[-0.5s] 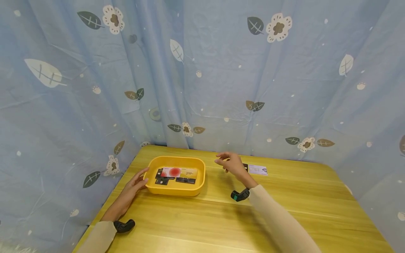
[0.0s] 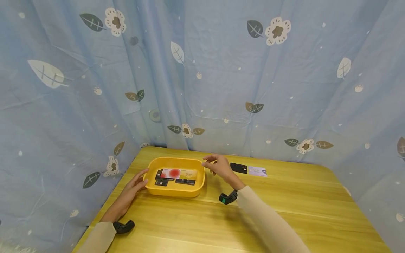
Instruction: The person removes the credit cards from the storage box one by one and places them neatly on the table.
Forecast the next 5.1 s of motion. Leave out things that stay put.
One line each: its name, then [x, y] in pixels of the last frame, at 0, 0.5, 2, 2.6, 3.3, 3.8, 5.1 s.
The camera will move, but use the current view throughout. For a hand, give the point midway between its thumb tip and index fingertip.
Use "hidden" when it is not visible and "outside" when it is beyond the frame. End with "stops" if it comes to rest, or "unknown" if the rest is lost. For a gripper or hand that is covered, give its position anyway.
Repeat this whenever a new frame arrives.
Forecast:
red and white card: [171, 174] [171, 174] [171, 174] [171, 175] [170, 174] [171, 172] [183, 166]
right hand: [200, 162] [188, 164] [176, 170] [176, 175] [176, 173] [175, 169] [188, 162]

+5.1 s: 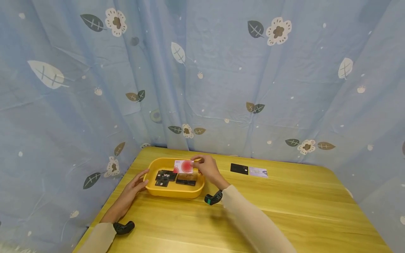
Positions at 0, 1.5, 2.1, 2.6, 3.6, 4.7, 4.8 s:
red and white card: [184, 167] [210, 168] [219, 172] [227, 176] [238, 182] stops
right hand: [189, 162] [215, 164] [226, 168] [233, 173] [244, 179] stops

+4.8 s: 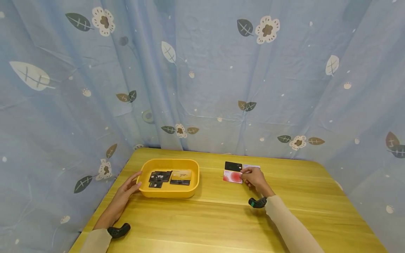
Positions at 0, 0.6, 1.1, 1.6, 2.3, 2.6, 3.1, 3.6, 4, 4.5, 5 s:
right hand: [239, 175] [239, 175] [239, 175] [235, 169] [217, 165] [209, 165] [196, 165] [185, 167] [176, 171] [169, 178] [170, 176]

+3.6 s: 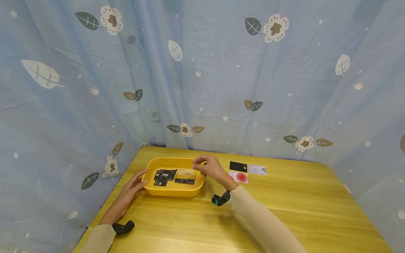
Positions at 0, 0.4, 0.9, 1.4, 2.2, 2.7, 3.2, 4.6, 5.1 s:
gold card: [185, 174] [185, 174] [185, 174] [185, 174] [182, 175] [181, 177] [181, 176] [176, 169] [172, 174]
right hand: [190, 166] [181, 170] [174, 177] [175, 175] [181, 182] [179, 181] [180, 181] [178, 169] [175, 168]

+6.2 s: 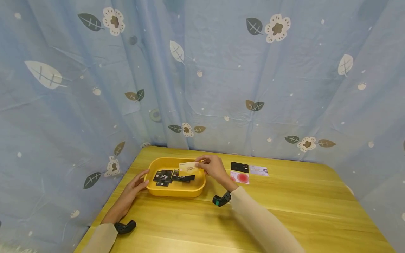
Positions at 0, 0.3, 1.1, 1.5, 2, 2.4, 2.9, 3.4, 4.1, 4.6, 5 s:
gold card: [189, 167] [196, 167] [218, 168] [227, 170] [237, 172] [246, 175] [256, 179] [262, 182] stops
right hand: [193, 163] [201, 163] [224, 165] [233, 166] [244, 168] [254, 171] [263, 175] [268, 177] stops

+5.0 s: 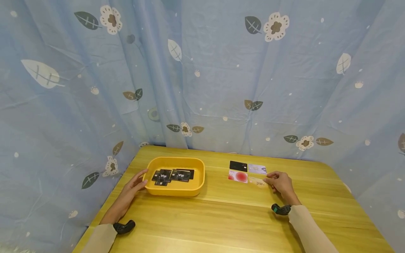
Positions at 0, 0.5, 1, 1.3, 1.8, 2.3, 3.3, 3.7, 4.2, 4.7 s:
right hand: [264, 178] [265, 176] [260, 171] [249, 167] [225, 164] [205, 164] [182, 168] [176, 171] [170, 173] [166, 176]

